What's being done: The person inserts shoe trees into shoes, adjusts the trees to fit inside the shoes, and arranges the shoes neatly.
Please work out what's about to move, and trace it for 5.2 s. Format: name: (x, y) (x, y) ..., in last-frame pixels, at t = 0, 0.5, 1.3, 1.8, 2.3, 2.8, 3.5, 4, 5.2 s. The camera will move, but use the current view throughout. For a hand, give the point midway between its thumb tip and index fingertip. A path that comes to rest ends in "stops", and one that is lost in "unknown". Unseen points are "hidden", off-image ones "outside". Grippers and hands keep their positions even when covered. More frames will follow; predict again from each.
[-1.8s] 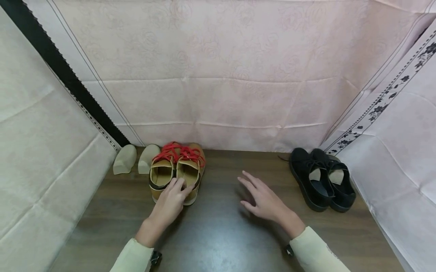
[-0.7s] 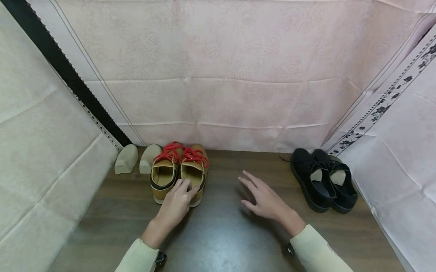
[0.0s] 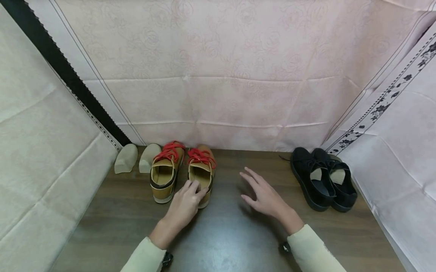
tan shoe with red laces: (201, 173) (207, 174) (217, 174) (224, 175) (231, 176) (238, 179) (244, 182) (246, 185) (246, 187)
left hand: (200, 191) (206, 192) (218, 192) (225, 193) (233, 195) (242, 200) (251, 205) (253, 208) (254, 212)
right hand: (239, 185) (242, 184) (247, 183) (248, 182) (249, 181) (252, 180) (254, 182) (256, 185) (254, 186)

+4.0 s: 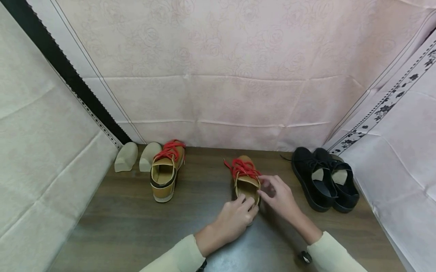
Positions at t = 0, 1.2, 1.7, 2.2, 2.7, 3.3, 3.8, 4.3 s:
left hand: (253, 209) (255, 213) (252, 213) (242, 205) (228, 193) (211, 182) (196, 173) (180, 165)

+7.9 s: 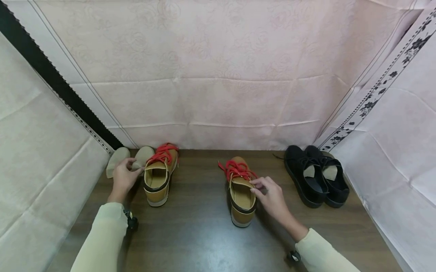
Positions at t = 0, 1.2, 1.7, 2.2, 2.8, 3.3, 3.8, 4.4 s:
beige shoe tree: (142, 159) (137, 158) (136, 153) (139, 149) (150, 151) (160, 153) (176, 155) (192, 160)
left hand: (137, 164) (130, 163) (129, 161) (129, 156) (137, 157) (147, 159) (162, 162) (177, 166)

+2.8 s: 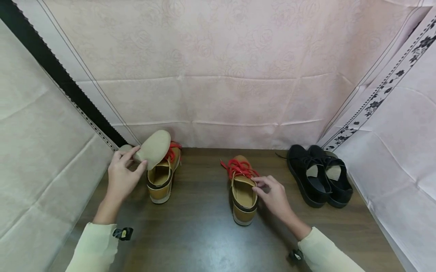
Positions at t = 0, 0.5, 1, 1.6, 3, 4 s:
beige shoe tree: (153, 149) (163, 151) (178, 153) (194, 158) (225, 193) (235, 195)
left hand: (141, 154) (150, 157) (165, 159) (179, 164) (214, 188) (231, 190)

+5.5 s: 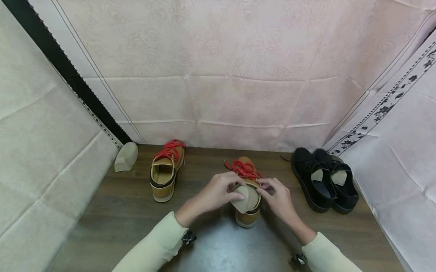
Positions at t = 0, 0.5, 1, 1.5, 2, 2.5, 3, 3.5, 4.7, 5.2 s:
beige shoe tree: (245, 198) (248, 197) (249, 197) (250, 196) (251, 196) (250, 195) (250, 195) (249, 194) (250, 191) (250, 190)
left hand: (244, 193) (248, 191) (249, 190) (250, 190) (250, 191) (249, 187) (249, 188) (246, 186) stops

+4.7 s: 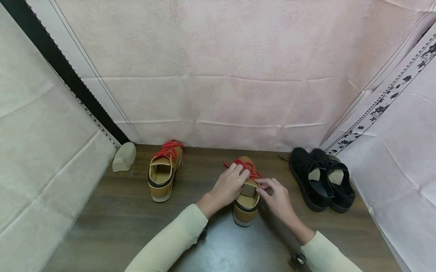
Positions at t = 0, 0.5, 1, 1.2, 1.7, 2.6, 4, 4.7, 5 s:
tan shoe with red laces: (246, 189) (246, 188) (245, 188) (245, 188) (245, 188) (245, 188) (261, 186) (275, 182) (280, 181)
beige shoe tree: (248, 190) (248, 189) (246, 189) (246, 189) (246, 189) (246, 189) (263, 186) (276, 182) (281, 181)
left hand: (243, 181) (244, 183) (238, 181) (234, 179) (222, 176) (211, 185) (226, 197) (231, 198) unknown
right hand: (254, 186) (254, 185) (258, 185) (257, 188) (245, 202) (239, 212) (258, 208) (272, 201) (277, 200)

